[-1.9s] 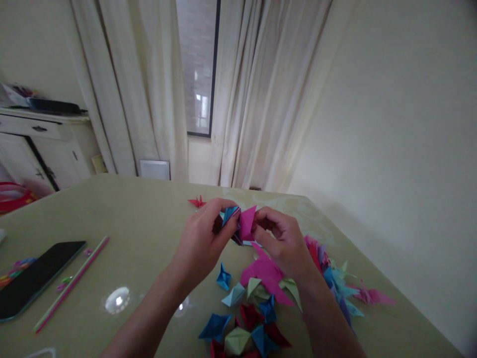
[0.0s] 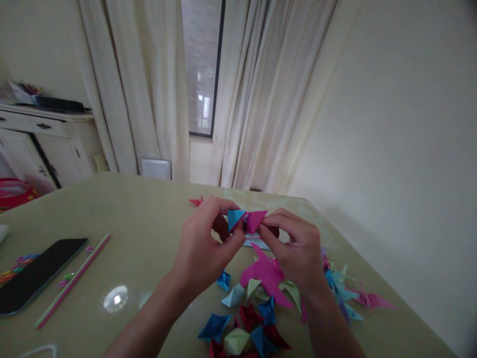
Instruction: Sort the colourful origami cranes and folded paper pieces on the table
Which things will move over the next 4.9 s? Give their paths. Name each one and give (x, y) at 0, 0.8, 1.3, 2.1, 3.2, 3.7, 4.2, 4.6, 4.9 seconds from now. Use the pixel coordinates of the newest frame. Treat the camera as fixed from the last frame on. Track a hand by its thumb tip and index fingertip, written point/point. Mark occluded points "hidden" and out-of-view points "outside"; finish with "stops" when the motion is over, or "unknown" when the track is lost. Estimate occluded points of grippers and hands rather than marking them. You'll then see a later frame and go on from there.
blue and pink folded paper stack: (236, 219) (236, 221) (237, 223) (236, 229) (244, 234) (239, 227) (244, 224) stops
left hand: (238, 225)/(238, 216) (239, 224)/(239, 218) (240, 227)/(245, 219) (231, 231)/(246, 226) (234, 230)/(251, 230) (228, 229)/(246, 234) (234, 227)/(247, 221) (240, 232)/(247, 230) (241, 233)/(249, 230)
right hand: (259, 223)/(254, 230) (258, 226)/(254, 227) (258, 225)/(254, 228) (255, 228)/(250, 225) (258, 227)/(254, 225) (254, 224)/(251, 222) (258, 221)/(255, 219) (259, 225)/(252, 222) (259, 227)/(253, 227)

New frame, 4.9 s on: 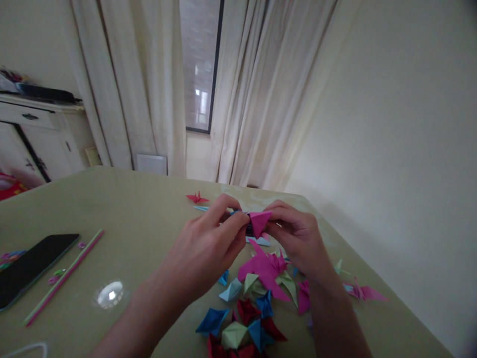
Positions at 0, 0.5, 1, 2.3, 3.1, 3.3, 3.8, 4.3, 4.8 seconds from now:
blue and pink folded paper stack: (246, 221) (248, 226) (246, 231) (243, 221) (253, 218) (247, 216) (240, 210) (239, 209) (248, 218)
pink folded paper piece: (259, 222) (262, 227) (260, 230) (257, 222) (256, 217) (253, 216) (243, 214) (248, 214) (243, 223)
left hand: (241, 228)/(249, 225) (243, 231)/(253, 227) (243, 232)/(253, 231) (247, 225)/(252, 209) (250, 223)/(259, 207) (257, 229)/(259, 203) (239, 218)/(251, 206) (237, 213)/(249, 203) (233, 221)/(245, 220)
right hand: (260, 222)/(254, 222) (262, 227)/(257, 228) (259, 234)/(254, 233) (259, 227)/(251, 229) (252, 222)/(247, 225) (254, 221)/(248, 223) (246, 224)/(238, 220) (251, 216)/(249, 203) (255, 222)/(240, 207)

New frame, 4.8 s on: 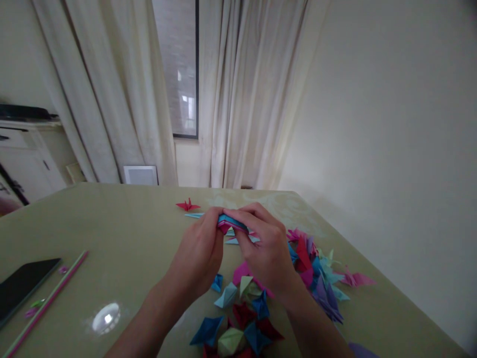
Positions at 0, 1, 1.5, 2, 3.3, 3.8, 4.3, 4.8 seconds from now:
blue and pink folded paper stack: (232, 221) (235, 225) (233, 222) (237, 220) (200, 210) (201, 208) (214, 216) (218, 218)
pink folded paper piece: (227, 227) (235, 232) (231, 232) (238, 227) (204, 212) (204, 210) (218, 217) (222, 220)
blue folded paper piece: (217, 283) (217, 283) (217, 283) hidden (212, 278) (213, 238) (229, 217) (237, 215)
left hand: (218, 226)/(230, 223) (230, 232)/(237, 231) (231, 227)/(236, 238) (236, 225)/(241, 233) (191, 213)/(203, 205) (191, 214)/(203, 199) (216, 222)/(223, 210) (217, 226)/(221, 222)
right hand: (239, 224)/(221, 211) (239, 231)/(228, 210) (237, 225)/(231, 213) (244, 220)/(233, 211) (213, 276)/(218, 271) (218, 238)/(215, 239) (237, 218)/(232, 220) (239, 218)/(234, 219)

